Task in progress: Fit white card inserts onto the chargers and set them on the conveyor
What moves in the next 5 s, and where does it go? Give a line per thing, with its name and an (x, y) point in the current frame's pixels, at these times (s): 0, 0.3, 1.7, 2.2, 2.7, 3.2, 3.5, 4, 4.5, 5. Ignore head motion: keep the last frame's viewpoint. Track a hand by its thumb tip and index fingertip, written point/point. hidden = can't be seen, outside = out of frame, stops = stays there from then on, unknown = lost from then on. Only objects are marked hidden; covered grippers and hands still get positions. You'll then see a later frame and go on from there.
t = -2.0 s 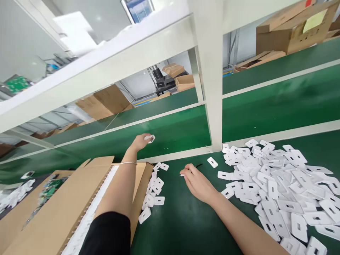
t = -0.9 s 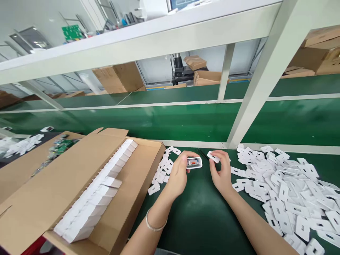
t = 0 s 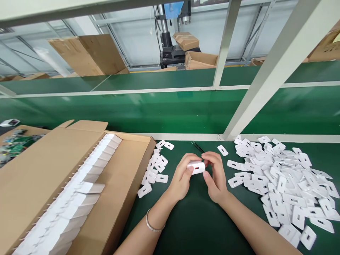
white charger: (195, 166) (196, 166) (201, 167) (201, 166) (197, 166) (198, 165) (197, 165) (197, 158) (117, 171) (100, 176)
white slotted card insert: (197, 169) (198, 169) (203, 172) (204, 172) (198, 169) (198, 170) (196, 174) (198, 165) hidden hidden
left hand: (193, 163)/(202, 161) (194, 166)/(202, 161) (200, 172)/(206, 161) (200, 174)/(208, 162) (196, 168)/(200, 162) (194, 166)/(197, 160) (185, 155)/(192, 153) (194, 153)/(199, 147) (127, 169)/(125, 161) (103, 174)/(103, 170)
right hand: (205, 169)/(202, 158) (205, 162)/(197, 156) (207, 163)/(197, 160) (208, 161)/(198, 161) (201, 163)/(196, 161) (198, 166)/(196, 160) (198, 172)/(196, 155) (199, 161)/(197, 147) (207, 149)/(212, 141) (206, 150)/(209, 143)

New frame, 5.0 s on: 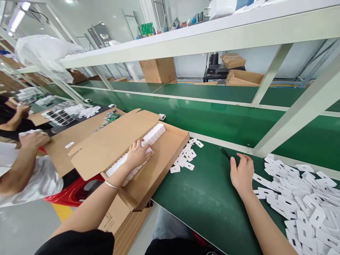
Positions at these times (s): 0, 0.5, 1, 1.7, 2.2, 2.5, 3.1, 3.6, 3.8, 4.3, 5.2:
white charger: (162, 116) (162, 116) (185, 121) (224, 118) (308, 147) (242, 150) (235, 148) (239, 147) (240, 151) stops
white slotted card insert: hidden hidden (239, 163) (236, 161) (237, 162) (239, 163) (222, 165) (220, 167) (222, 169) stops
left hand: (151, 151)/(150, 148) (169, 141)/(170, 137) (184, 122)/(179, 119) (215, 118)/(215, 118) (217, 151)/(227, 151) (205, 153)/(213, 155) (215, 157)/(219, 162) (219, 162)/(222, 163) (222, 165)/(225, 165) (221, 164)/(226, 165) (221, 164)/(228, 166)
right hand: (232, 158)/(236, 154) (235, 164)/(236, 155) (242, 168)/(240, 161) (239, 161)/(234, 158) (242, 167)/(237, 157) (239, 164)/(240, 160) (222, 167)/(219, 159) (227, 165)/(224, 159) (230, 164)/(219, 162) (229, 163)/(221, 164) (229, 163)/(222, 167)

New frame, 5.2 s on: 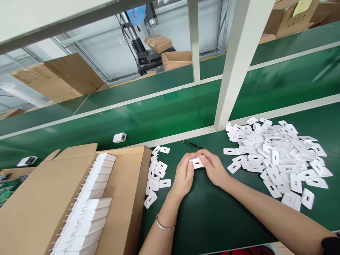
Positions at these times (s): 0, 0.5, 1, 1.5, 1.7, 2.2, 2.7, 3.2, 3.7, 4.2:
white charger: (197, 161) (195, 163) (194, 160) (188, 155) (185, 154) (155, 153) (95, 196) (128, 192) (102, 252) hidden
white slotted card insert: (197, 164) (195, 164) (195, 166) (190, 160) (188, 158) hidden hidden hidden hidden hidden
white slotted card insert: (231, 151) (231, 151) (231, 151) (219, 149) (215, 148) (207, 146) stops
left hand: (193, 160)/(201, 156) (189, 159)/(199, 158) (182, 156)/(193, 152) (180, 150)/(187, 146) (178, 149)/(183, 144) (150, 147)/(152, 145) (93, 194)/(84, 194) (126, 194)/(124, 186) (101, 254)/(102, 248) unknown
right hand: (199, 154)/(196, 160) (197, 154)/(194, 160) (199, 161)/(191, 154) (207, 144)/(211, 137) (206, 142)/(209, 138) (210, 143)/(207, 141) (208, 145)/(205, 141) (210, 146)/(205, 141) (210, 147)/(205, 142) (209, 146)/(207, 139)

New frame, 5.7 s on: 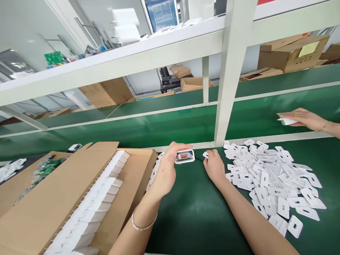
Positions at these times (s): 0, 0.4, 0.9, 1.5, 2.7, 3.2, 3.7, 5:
white charger: (184, 156) (179, 164) (183, 168) (185, 167) (186, 167) (179, 162) (155, 175) hidden
white slotted card insert: (206, 154) (203, 154) (187, 170) (187, 173) (188, 175) (184, 167) (161, 176) hidden
left hand: (174, 148)/(191, 149) (171, 156)/(185, 160) (181, 164)/(187, 169) (182, 169)/(190, 164) (178, 166)/(186, 159) (176, 157)/(180, 151) (148, 173)/(151, 169) (112, 231)/(112, 222)
right hand: (208, 158)/(206, 153) (201, 156)/(200, 151) (186, 172)/(180, 165) (189, 168)/(186, 165) (186, 172)/(187, 164) (198, 159)/(204, 157) (200, 162)/(207, 165) (209, 155)/(203, 149)

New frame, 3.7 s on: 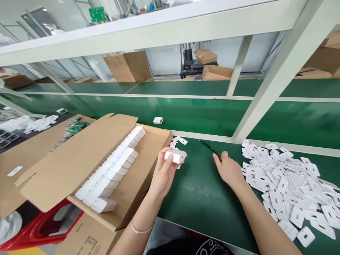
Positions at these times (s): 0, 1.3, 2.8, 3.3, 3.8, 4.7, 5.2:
white charger: (158, 120) (158, 120) (200, 144) (191, 156) (201, 149) (206, 154) (207, 154)
white slotted card insert: hidden hidden hidden (220, 157) (222, 151) (209, 159) (207, 160)
left hand: (172, 152)/(171, 150) (133, 193)/(134, 186) (191, 137)/(203, 136) (183, 149)/(195, 147) (196, 145)/(203, 149) (205, 156)/(210, 153) (205, 157)/(211, 152)
right hand: (216, 155)/(221, 160) (227, 151)/(222, 143) (220, 160)/(219, 155) (221, 159)/(220, 156) (227, 151)/(223, 151) (213, 152)/(210, 151) (213, 154)/(207, 153)

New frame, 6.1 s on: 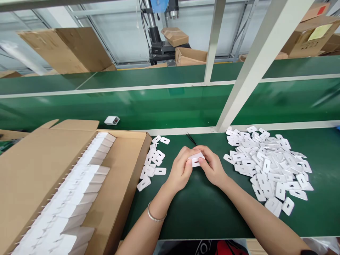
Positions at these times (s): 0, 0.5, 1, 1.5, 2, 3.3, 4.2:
white charger: (196, 158) (198, 158) (197, 149) (128, 139) (105, 158) hidden hidden
white slotted card insert: (197, 162) (199, 164) (202, 153) hidden hidden hidden hidden
white charger: (112, 120) (112, 120) (112, 120) (112, 120) (112, 120) (206, 114) (190, 158)
left hand: (191, 158)/(201, 153) (192, 159)/(198, 150) (193, 146)/(193, 136) (132, 138)/(129, 132) (109, 158)/(104, 155) (206, 117)/(204, 112) (173, 144)/(184, 139)
right hand: (197, 156)/(192, 152) (197, 157)/(195, 151) (209, 147)/(200, 139) (211, 139)/(215, 137) (209, 144)/(211, 141) (207, 142)/(210, 140) (215, 142)/(212, 135)

